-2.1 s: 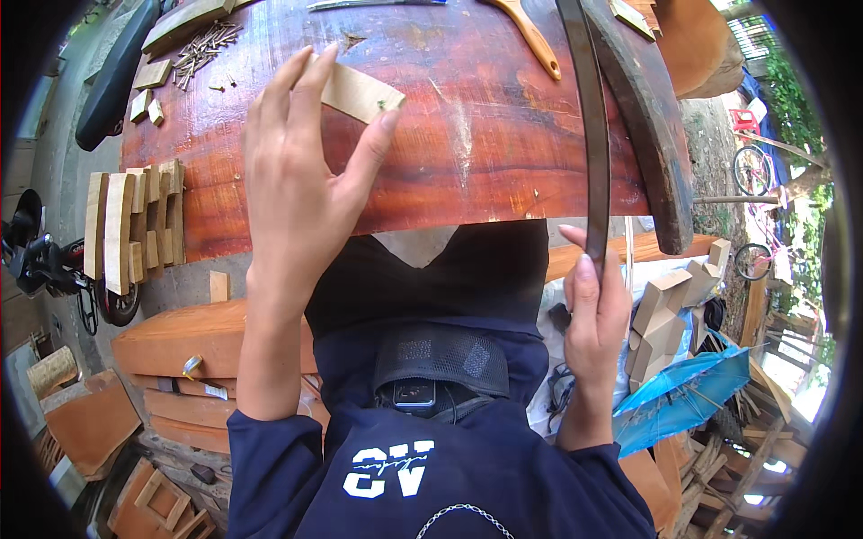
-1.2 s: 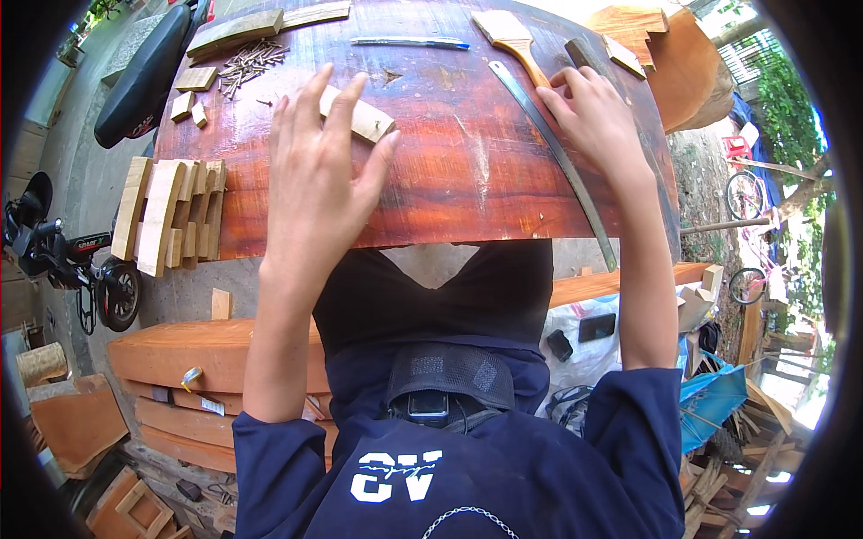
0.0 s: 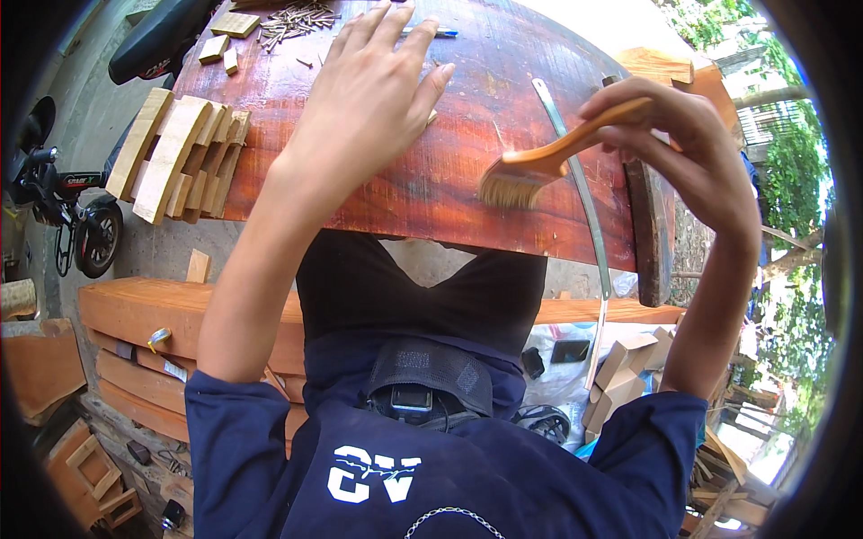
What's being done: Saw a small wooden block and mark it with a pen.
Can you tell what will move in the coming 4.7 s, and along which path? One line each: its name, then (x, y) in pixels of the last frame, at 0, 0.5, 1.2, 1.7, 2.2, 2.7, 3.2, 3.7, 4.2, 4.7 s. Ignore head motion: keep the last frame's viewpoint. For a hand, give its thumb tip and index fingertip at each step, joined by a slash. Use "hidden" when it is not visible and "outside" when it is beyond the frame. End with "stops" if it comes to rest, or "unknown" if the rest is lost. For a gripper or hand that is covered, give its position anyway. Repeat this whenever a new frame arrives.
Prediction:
paintbrush with orange handle: (553, 155) (534, 116) (581, 127) (544, 91) (518, 71) (526, 115) (570, 30) (554, 25) (527, 17) (507, 52)
left hand: (446, 89)/(428, 26) (417, 123)/(416, 77) (416, 133)/(423, 89) (414, 134)/(422, 92) (414, 136)/(414, 98) (413, 138)/(414, 96) (420, 137)/(421, 95) (413, 140)/(410, 100) (415, 141)/(409, 100) (420, 144)/(413, 97)
right hand: (613, 136)/(594, 112) (630, 125)/(607, 97) (677, 159)/(664, 128) (636, 108)/(616, 84) (587, 50)/(570, 41) (584, 77)/(570, 77) (646, 15)/(628, 9) (604, 1)/outside outside (581, 14)/(580, 9)

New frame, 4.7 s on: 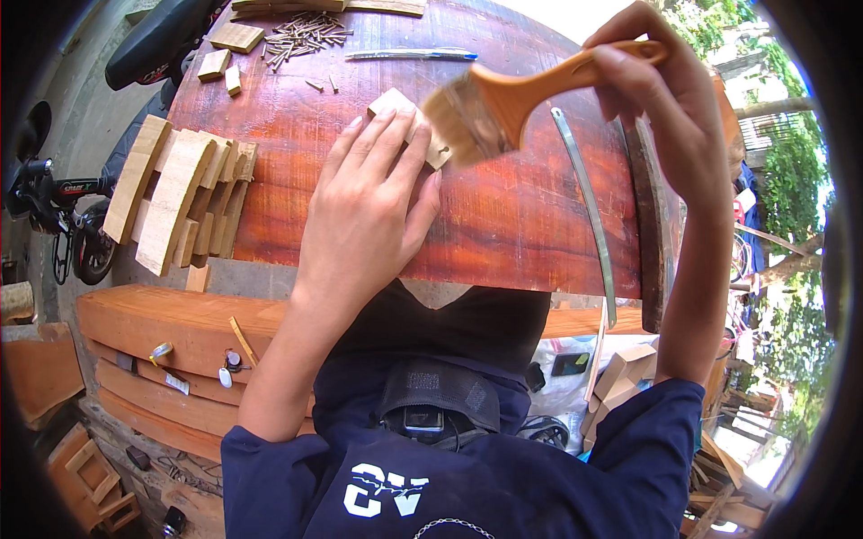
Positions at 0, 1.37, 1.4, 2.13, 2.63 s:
small pale wooden block: (410, 127) (434, 159) (431, 158) (465, 172) (470, 184)
paintbrush with orange handle: (529, 92) hidden hidden (538, 115) (538, 115)
blue and clear ballpoint pen: (411, 54) (418, 38) (438, 24) (578, 207) (531, 211)
left hand: (431, 180)/(424, 129) (409, 183)/(401, 125) (408, 182)/(397, 126) (436, 209)/(426, 168) (432, 220)/(433, 179)
right hand: (610, 54)/(606, 45) (432, 58)/(430, 29) (443, 51)/(439, 17) (567, 196)/(538, 169) (474, 206)/(480, 194)

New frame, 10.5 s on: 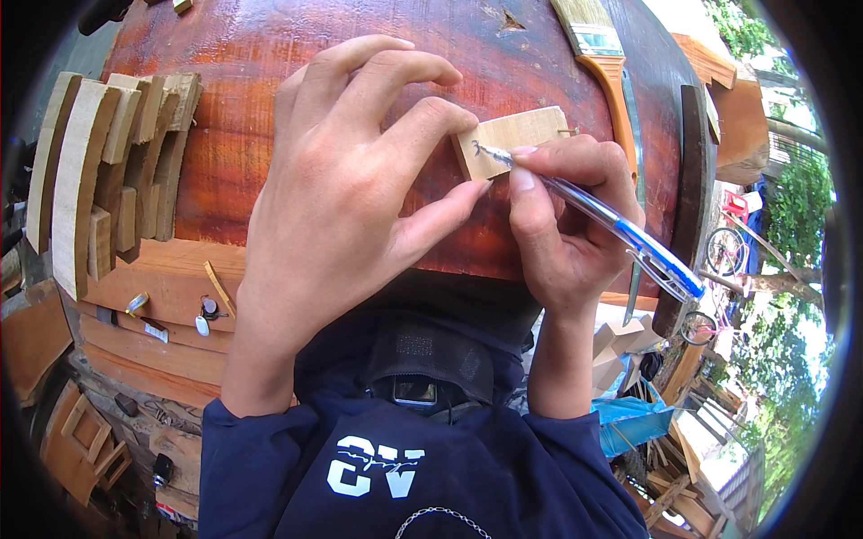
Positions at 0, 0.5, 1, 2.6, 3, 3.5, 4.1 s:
small pale wooden block: hidden (512, 138) hidden (497, 120) (545, 158) (614, 229) (718, 138)
blue and clear ballpoint pen: (592, 206) (592, 205) (592, 206) (595, 212) (549, 172) stops
right hand: (518, 175)/(528, 164) (512, 172)/(527, 158) (510, 171)/(523, 155) (591, 182)/(600, 128) (578, 199)/(612, 137) (643, 259)/(665, 258) (741, 161)/(742, 162)

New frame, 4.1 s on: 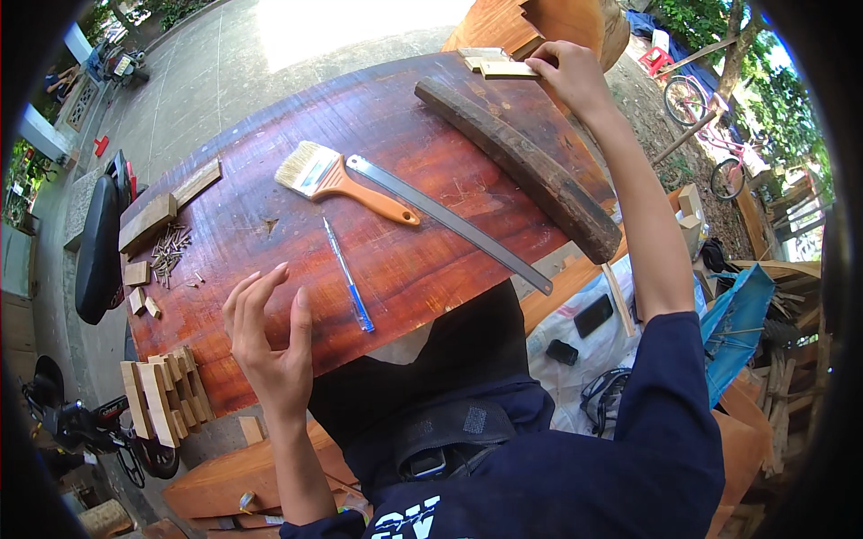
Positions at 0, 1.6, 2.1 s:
small pale wooden block: (510, 69) (487, 102) (487, 102)
left hand: (304, 298)/(286, 269) (322, 276)/(314, 265) (325, 267)/(315, 258)
right hand: (533, 59)/(539, 56) (422, 251)/(409, 224) (431, 239)/(423, 224)

